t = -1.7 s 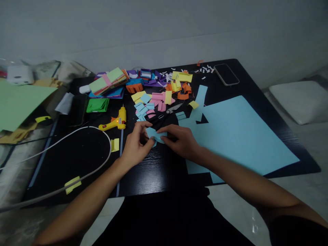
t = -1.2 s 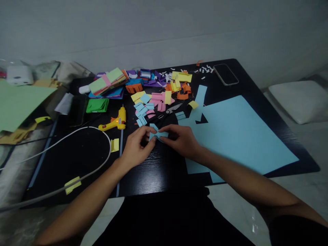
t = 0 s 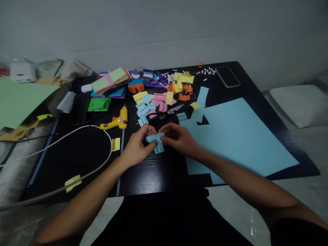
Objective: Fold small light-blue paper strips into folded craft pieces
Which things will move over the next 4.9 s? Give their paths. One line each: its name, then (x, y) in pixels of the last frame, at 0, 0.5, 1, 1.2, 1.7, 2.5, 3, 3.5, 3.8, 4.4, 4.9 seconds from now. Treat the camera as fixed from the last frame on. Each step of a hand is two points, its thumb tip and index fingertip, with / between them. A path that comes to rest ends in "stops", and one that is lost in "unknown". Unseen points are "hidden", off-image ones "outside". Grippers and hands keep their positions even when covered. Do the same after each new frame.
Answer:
small light-blue folded paper piece: (156, 141) (159, 131) (161, 128) (161, 129) (161, 131) (162, 131) (162, 133) stops
left hand: (156, 141)/(156, 135) (153, 139)/(157, 139) (152, 134)/(151, 133) (153, 134)/(151, 134) (156, 138)/(157, 137) (157, 138)/(159, 138) (157, 141)/(162, 139) (155, 143)/(161, 141) (154, 143)/(161, 141) stops
right hand: (160, 140)/(159, 133) (162, 134)/(161, 131) (162, 134)/(164, 130) (162, 136)/(163, 130) (160, 139)/(161, 133) (159, 139)/(161, 133) (160, 141)/(160, 134) (162, 137)/(160, 136) (160, 138)/(159, 136) (161, 139)/(160, 137) (161, 140)/(166, 140)

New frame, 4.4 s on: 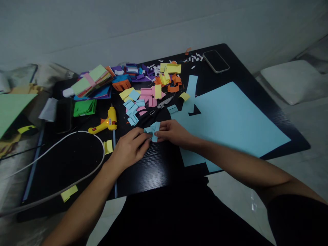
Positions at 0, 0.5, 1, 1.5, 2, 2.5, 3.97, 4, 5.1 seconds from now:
small light-blue folded paper piece: (153, 131) (154, 131) (153, 131) (152, 134) (151, 135) (150, 138) (151, 143) (151, 142) (150, 132)
left hand: (148, 140)/(152, 138) (148, 142)/(153, 140) (148, 142)/(152, 141) (146, 142)/(145, 130) (146, 139)/(149, 135) (147, 138)/(148, 136) (151, 148)/(147, 144) (151, 148)/(147, 144) (151, 134)/(146, 137)
right hand: (153, 135)/(152, 134) (153, 137)/(157, 136) (151, 137)/(150, 135) (152, 137)/(152, 134) (152, 140)/(153, 134) (153, 140)/(154, 141) (157, 149)/(153, 144) (157, 151)/(153, 144) (152, 136)/(157, 130)

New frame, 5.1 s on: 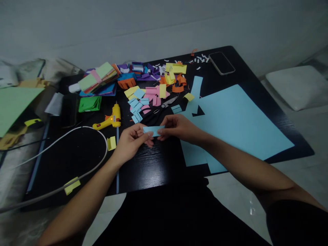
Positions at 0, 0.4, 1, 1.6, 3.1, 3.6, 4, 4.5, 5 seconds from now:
left hand: (155, 133)/(150, 135) (155, 132)/(150, 133) (153, 132)/(148, 128) (150, 132)/(151, 131) (150, 130)/(149, 130) (149, 129)/(148, 128) (146, 126)/(145, 126) (148, 128)/(148, 129) (146, 127)/(146, 128)
right hand: (156, 135)/(160, 129) (156, 134)/(159, 128) (156, 139)/(152, 124) (153, 133)/(153, 130) (155, 129)/(156, 129) (155, 127)/(156, 127) (156, 128)/(157, 123) (155, 127)/(157, 128) (155, 127)/(156, 126)

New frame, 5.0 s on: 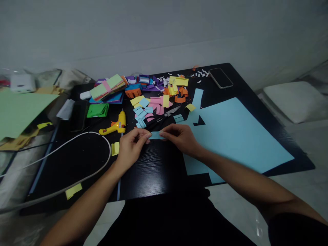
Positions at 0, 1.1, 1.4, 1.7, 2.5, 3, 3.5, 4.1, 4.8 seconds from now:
left hand: (150, 134)/(150, 135) (157, 140)/(154, 130) (155, 139)/(155, 136) (154, 138)/(156, 138) (156, 139)/(155, 135) (154, 140)/(155, 136) (154, 137)/(153, 138) (156, 137)/(148, 133) (156, 138)/(145, 125)
right hand: (159, 134)/(159, 134) (158, 139)/(162, 135) (160, 138)/(160, 137) (158, 139)/(159, 137) (157, 139)/(159, 139) (157, 142)/(158, 137) (157, 140)/(157, 137) (157, 139)/(163, 133) (156, 142)/(162, 134)

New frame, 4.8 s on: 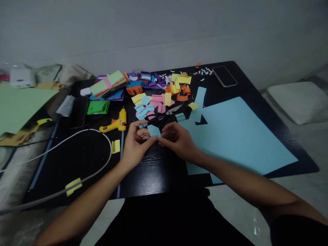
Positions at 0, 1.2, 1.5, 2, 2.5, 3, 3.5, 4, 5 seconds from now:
small light-blue folded paper piece: (155, 132) (158, 139) (158, 139) (158, 138) (158, 136) (158, 129) (157, 131) (158, 131) (157, 135)
left hand: (157, 137)/(146, 123) (156, 137)/(157, 137) (156, 137)/(156, 137) (155, 138)/(152, 130) (155, 136)/(159, 135) (155, 137)/(156, 134) (155, 135)/(151, 133) (158, 135)/(151, 130) (157, 137)/(152, 128)

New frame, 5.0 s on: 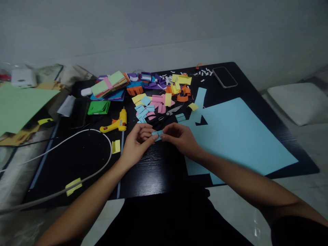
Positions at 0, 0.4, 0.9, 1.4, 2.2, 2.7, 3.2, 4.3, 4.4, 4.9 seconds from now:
left hand: (158, 137)/(152, 128) (157, 136)/(152, 129) (157, 136)/(151, 129) (157, 136)/(153, 130) (157, 135)/(155, 131) (156, 134)/(155, 137) (157, 135)/(151, 132) (155, 137)/(157, 137) (155, 137)/(157, 137) (157, 138)/(152, 133)

